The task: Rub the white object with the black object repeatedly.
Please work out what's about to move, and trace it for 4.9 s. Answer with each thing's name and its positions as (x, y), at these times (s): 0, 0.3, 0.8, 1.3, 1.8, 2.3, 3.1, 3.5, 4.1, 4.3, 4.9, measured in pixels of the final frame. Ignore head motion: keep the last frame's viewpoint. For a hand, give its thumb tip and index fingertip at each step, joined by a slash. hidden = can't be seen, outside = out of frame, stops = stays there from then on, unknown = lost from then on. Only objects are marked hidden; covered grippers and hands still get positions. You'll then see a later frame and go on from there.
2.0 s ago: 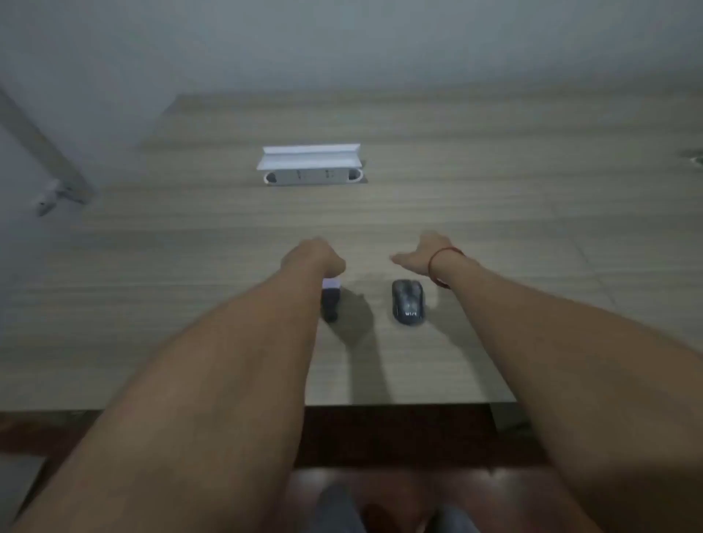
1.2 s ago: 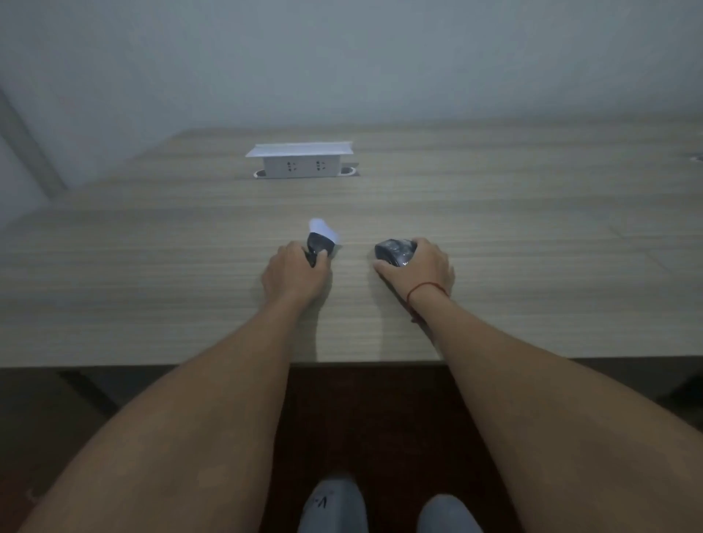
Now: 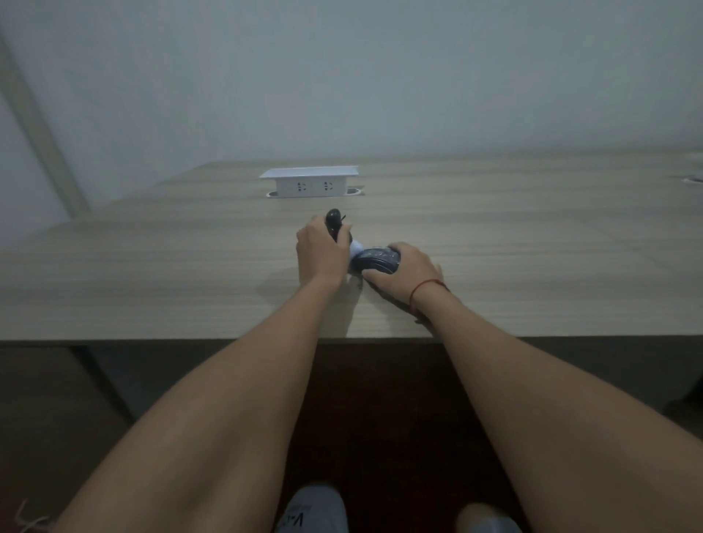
black-handled brush with white bristles: (342, 233) (345, 239) (343, 243) (351, 235) (354, 237) (346, 241) (336, 243) (347, 244) (355, 241) (344, 238) (342, 244)
left hand: (344, 218)/(332, 228) (348, 227)/(337, 233) (346, 235)/(336, 239) (352, 222)/(342, 228) (356, 226)/(347, 231) (349, 231)/(342, 232) (337, 233)/(330, 234) (352, 236)/(345, 237) (357, 230)/(347, 231) (346, 225)/(337, 229) (348, 232)/(336, 232)
right hand: (363, 270)/(383, 253) (366, 271)/(382, 258) (364, 268)/(385, 255) (363, 268)/(383, 257) (363, 269)/(393, 250) (362, 272)/(390, 249) (374, 274)/(395, 238) (359, 266)/(402, 246) (359, 272)/(394, 246) (363, 273)/(396, 246) (368, 272)/(396, 239)

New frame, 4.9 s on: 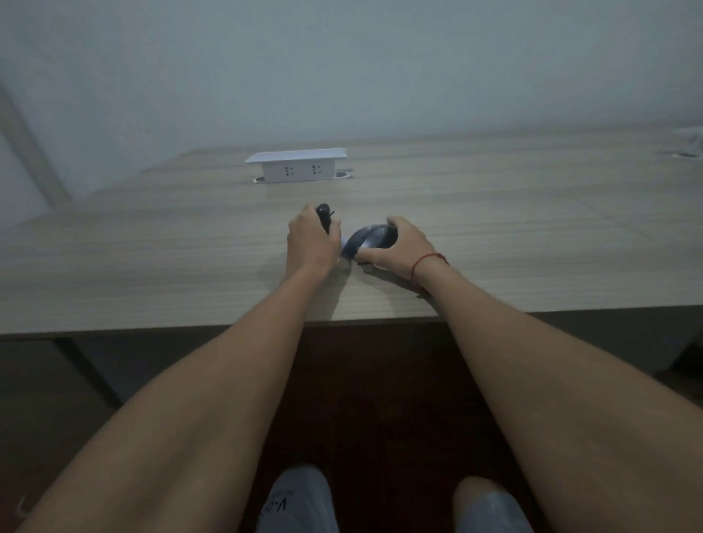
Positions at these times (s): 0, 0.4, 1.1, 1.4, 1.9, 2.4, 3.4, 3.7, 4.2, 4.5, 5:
black-handled brush with white bristles: (330, 226) (338, 220) (337, 224) (342, 222) (349, 214) (343, 211) (340, 211) (337, 207) (337, 219) (337, 214) (324, 224)
black computer mouse: (370, 241) (375, 239) (376, 238) (377, 239) (384, 238) (383, 239) (377, 241) (374, 242) stops
left hand: (336, 214)/(324, 215) (343, 205)/(331, 210) (344, 212)/(332, 218) (348, 211)/(337, 214) (356, 203)/(346, 209) (346, 198)/(338, 208) (344, 199)/(335, 207) (339, 192)/(330, 198) (338, 204)/(327, 208) (334, 200)/(327, 208) (322, 207)/(310, 213)
right hand: (357, 254)/(385, 220) (358, 253)/(386, 218) (358, 254)/(396, 207) (358, 256)/(391, 210) (359, 253)/(397, 209) (355, 254)/(391, 217) stops

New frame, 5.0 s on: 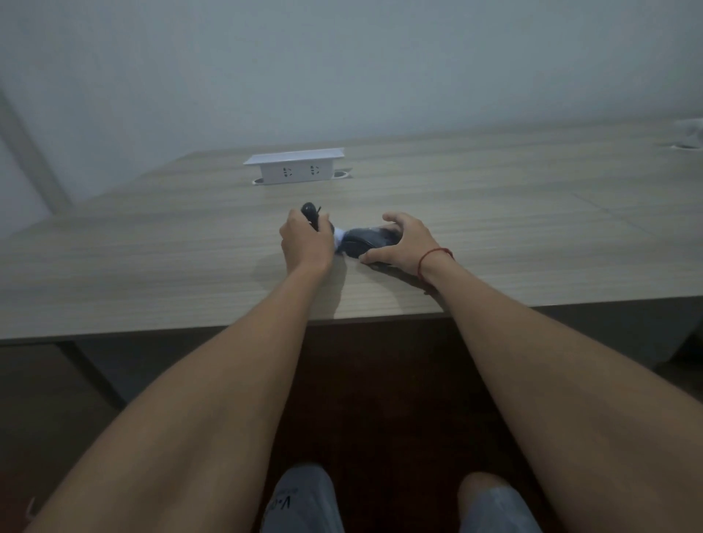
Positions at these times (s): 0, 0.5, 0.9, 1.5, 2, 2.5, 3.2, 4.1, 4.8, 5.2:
black-handled brush with white bristles: (322, 224) (333, 219) (334, 228) (330, 228) (334, 230) (330, 217) (342, 211) (353, 211) (348, 217) (367, 207)
left hand: (320, 207)/(308, 214) (334, 205)/(325, 209) (337, 212)/(328, 220) (330, 213)/(323, 218) (336, 212)/(328, 224) (333, 199)/(323, 210) (342, 194)/(336, 205) (360, 191)/(349, 203) (356, 200)/(345, 208) (372, 189)/(358, 195)
right hand: (359, 258)/(384, 215) (359, 259)/(383, 214) (374, 252)/(385, 213) (348, 247)/(397, 228) (349, 250)/(385, 226) (351, 254)/(387, 223) (352, 256)/(380, 236) (355, 255)/(379, 230) (355, 255)/(381, 228) (355, 257)/(381, 224)

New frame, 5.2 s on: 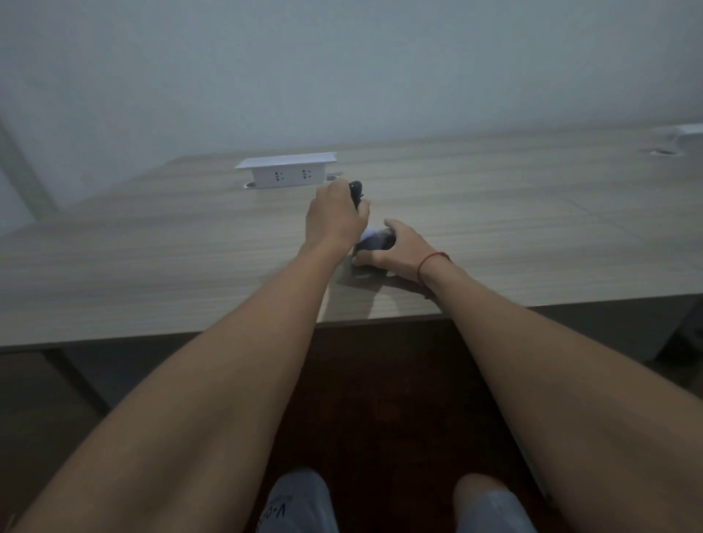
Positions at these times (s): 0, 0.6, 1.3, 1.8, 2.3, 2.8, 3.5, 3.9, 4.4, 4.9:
black-handled brush with white bristles: (360, 210) (356, 212) (364, 211) (344, 220) (346, 219) (352, 209) (357, 212) (343, 219) (335, 222) (346, 248)
left hand: (365, 193)/(351, 199) (364, 197)/(350, 202) (367, 195)/(356, 206) (350, 209)/(338, 213) (353, 207)/(338, 215) (356, 194)/(344, 205) (370, 198)/(354, 211) (353, 207)/(339, 214) (341, 211)/(329, 217) (351, 239)/(340, 247)
right hand: (348, 260)/(374, 227) (349, 257)/(376, 222) (351, 257)/(373, 224) (352, 260)/(386, 221) (357, 262)/(365, 248) (355, 260)/(387, 224) (357, 257)/(404, 210) (357, 258)/(403, 209) (361, 231)/(376, 219) (377, 227)/(369, 242)

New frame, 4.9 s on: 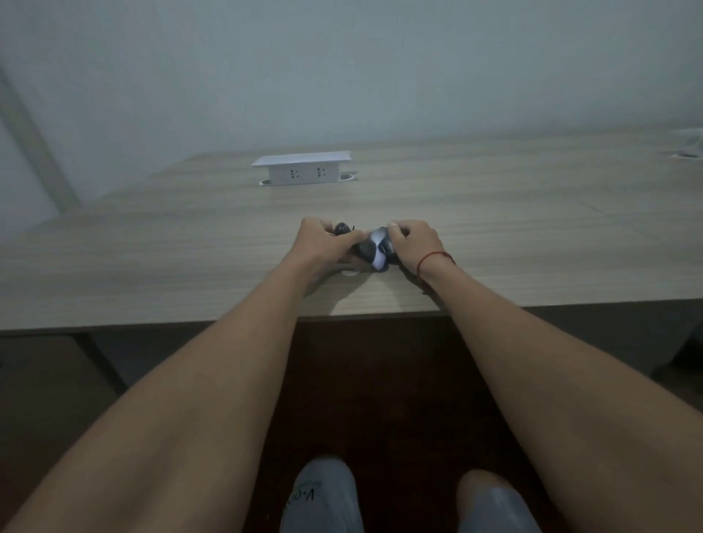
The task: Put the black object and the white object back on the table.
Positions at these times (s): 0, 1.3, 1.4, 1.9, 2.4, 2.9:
black-handled brush with white bristles: (360, 245) (361, 230) (351, 242) (342, 244) (340, 249) (343, 229)
black computer mouse: (389, 245) (390, 245) (386, 243) (387, 243) (386, 242) (382, 225)
left hand: (366, 236)/(354, 243) (359, 214)/(348, 224) (354, 231)/(345, 239) (343, 232)/(324, 248) (350, 247)/(344, 230) (345, 225)/(348, 226)
right hand: (392, 225)/(383, 240) (396, 226)/(394, 242) (395, 225)/(394, 240) (402, 223)/(399, 238) (389, 227)/(404, 213) (377, 220)/(381, 219)

